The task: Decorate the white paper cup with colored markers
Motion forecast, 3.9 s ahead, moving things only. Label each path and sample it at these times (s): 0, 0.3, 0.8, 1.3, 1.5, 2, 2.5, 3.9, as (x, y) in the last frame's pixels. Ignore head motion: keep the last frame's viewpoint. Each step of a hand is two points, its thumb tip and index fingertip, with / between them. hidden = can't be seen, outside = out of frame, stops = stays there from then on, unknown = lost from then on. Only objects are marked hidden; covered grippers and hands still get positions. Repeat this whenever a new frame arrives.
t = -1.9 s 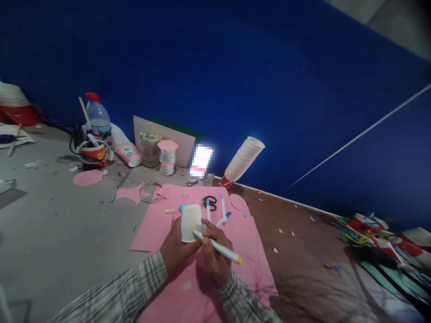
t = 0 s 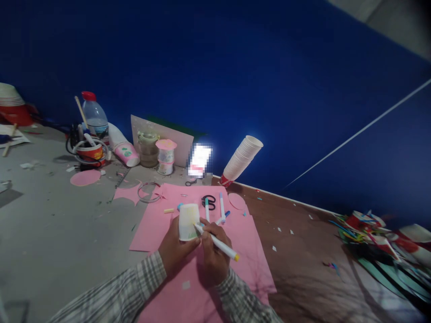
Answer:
right hand: (206, 233)/(201, 232) (205, 235)/(201, 233) (207, 234)/(203, 231) (205, 234)/(201, 231) (206, 234)/(202, 231) (205, 233)/(202, 231) (205, 235)/(201, 232) (212, 226)/(212, 214)

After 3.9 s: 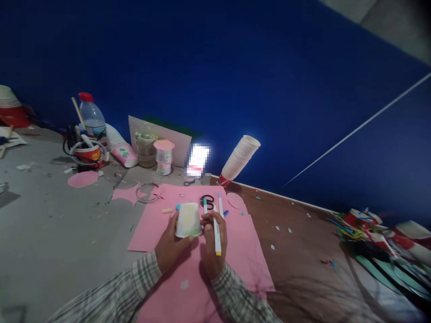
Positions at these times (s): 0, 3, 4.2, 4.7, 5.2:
left hand: (194, 238)/(188, 213) (190, 230)/(188, 220) stops
right hand: (210, 226)/(210, 214) (211, 229)/(207, 223) (210, 230)/(204, 227) (213, 228)/(208, 223) (212, 228)/(208, 223)

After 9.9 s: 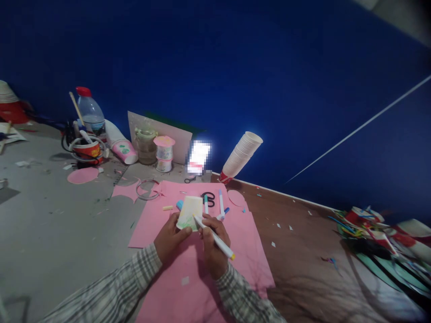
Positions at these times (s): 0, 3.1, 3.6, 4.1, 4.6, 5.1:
white paper cup: (190, 214) (189, 212) (193, 217) (198, 222) (201, 222) (195, 217)
white marker with yellow end: (214, 237) (216, 238) (230, 227) (220, 221) (221, 225) (221, 228)
right hand: (207, 228)/(201, 224) (207, 229)/(203, 225) (227, 218)/(222, 206) (213, 214)/(213, 203) (208, 219)/(217, 205) unknown

